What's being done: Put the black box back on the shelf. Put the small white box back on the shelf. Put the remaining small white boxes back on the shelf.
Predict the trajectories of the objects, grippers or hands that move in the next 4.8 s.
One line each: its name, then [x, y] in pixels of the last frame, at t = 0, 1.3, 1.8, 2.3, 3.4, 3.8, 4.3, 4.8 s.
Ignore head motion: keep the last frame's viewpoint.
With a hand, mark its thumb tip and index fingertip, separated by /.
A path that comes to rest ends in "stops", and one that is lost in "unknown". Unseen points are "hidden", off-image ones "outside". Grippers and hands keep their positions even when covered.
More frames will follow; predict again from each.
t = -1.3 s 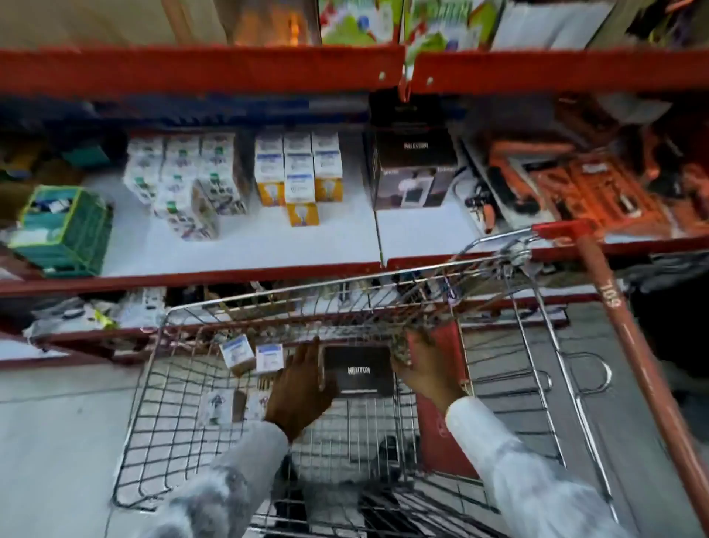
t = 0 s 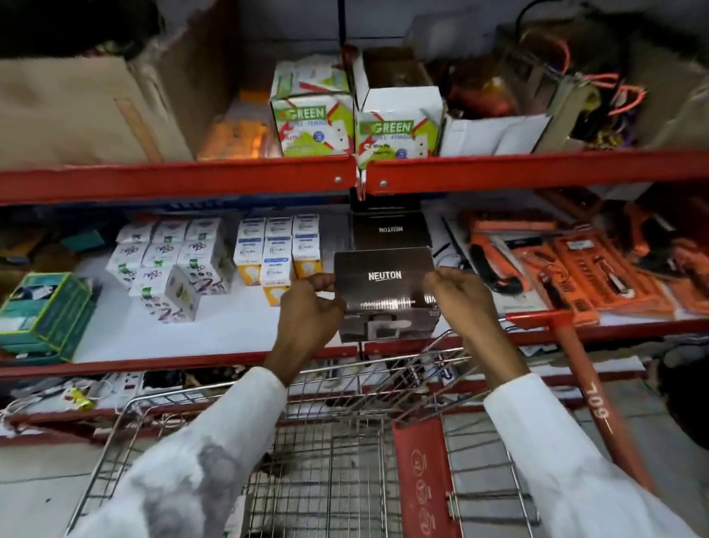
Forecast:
black Neuton box: [384, 292] [412, 290] stops
white and orange bulb box: hidden [203, 444] [154, 412] [220, 299] [242, 285] stops
white and orange bulb box: hidden [228, 453] [224, 407] [294, 294] [300, 279] stops
white Nippo box: [172, 519] [172, 519] [172, 519] [172, 519] [172, 519] [172, 519] [175, 518] [46, 354]
white Nippo box: [218, 517] [218, 517] [218, 517] [218, 517] [218, 517] [218, 517] [204, 515] [138, 345]
left hand: [342, 299]/[342, 280] [212, 456]/[208, 425] [149, 443]/[161, 388] [217, 321]/[216, 274] [221, 311]/[230, 276] [150, 509]/[168, 465] [145, 535]/[172, 473] [36, 384]/[37, 313]
right hand: [426, 274]/[420, 287] [244, 477]/[239, 430] [221, 437]/[232, 390] [295, 313]/[300, 272] [298, 298]/[299, 262] [227, 462]/[224, 424] outside/[212, 498] [128, 380]/[151, 313]

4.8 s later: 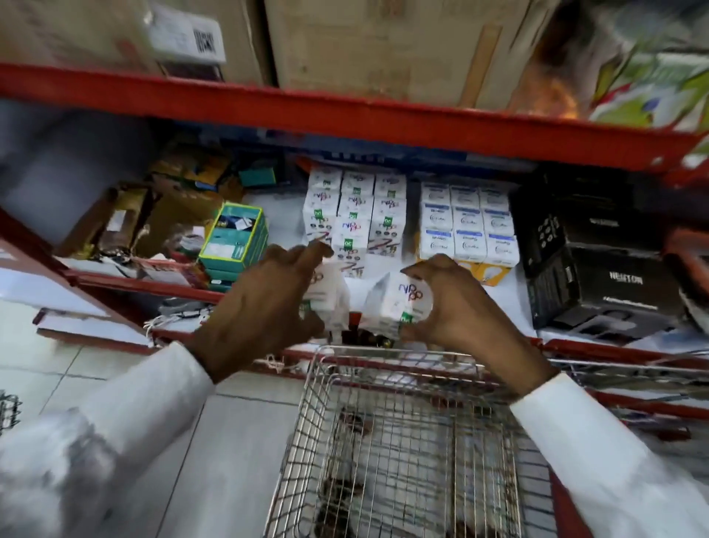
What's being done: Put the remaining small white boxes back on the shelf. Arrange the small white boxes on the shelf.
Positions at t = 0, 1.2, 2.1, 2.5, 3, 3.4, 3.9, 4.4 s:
white Nippo box: [325, 295] [313, 242] stops
white Nippo box: [399, 303] [382, 247] stops
left hand: [322, 324]/[327, 253] [311, 248]/[288, 236] [316, 236]/[311, 240] [306, 254]/[304, 258] [445, 263]/[436, 271] [448, 253]/[440, 257] [448, 246]/[440, 253] [468, 270]/[468, 274]
right hand: [396, 338]/[403, 272] [388, 270]/[405, 262] [383, 244]/[394, 245] [407, 259]/[414, 265] [502, 262]/[500, 280] [501, 249]/[504, 258] [497, 253]/[500, 255] [531, 265]/[536, 260]

